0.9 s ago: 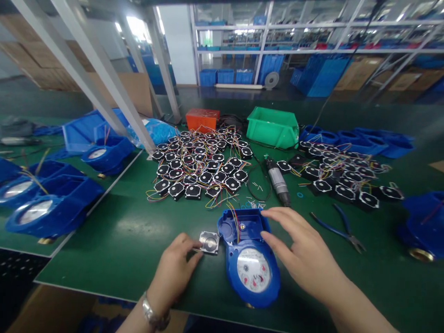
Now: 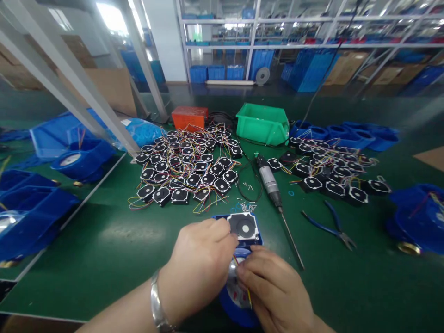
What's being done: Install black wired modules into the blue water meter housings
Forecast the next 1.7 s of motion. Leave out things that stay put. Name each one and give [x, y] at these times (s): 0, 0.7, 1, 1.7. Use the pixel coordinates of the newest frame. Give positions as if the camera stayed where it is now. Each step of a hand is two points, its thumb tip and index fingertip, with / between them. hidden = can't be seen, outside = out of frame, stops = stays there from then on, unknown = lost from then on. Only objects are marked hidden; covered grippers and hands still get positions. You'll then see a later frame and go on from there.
left hand: [231, 240]/[231, 255] [231, 242]/[230, 261] [227, 245]/[225, 261] [241, 223]/[236, 216]
right hand: [251, 282]/[235, 274] [249, 284]/[234, 273] [250, 285]/[235, 274] [278, 232]/[264, 219]

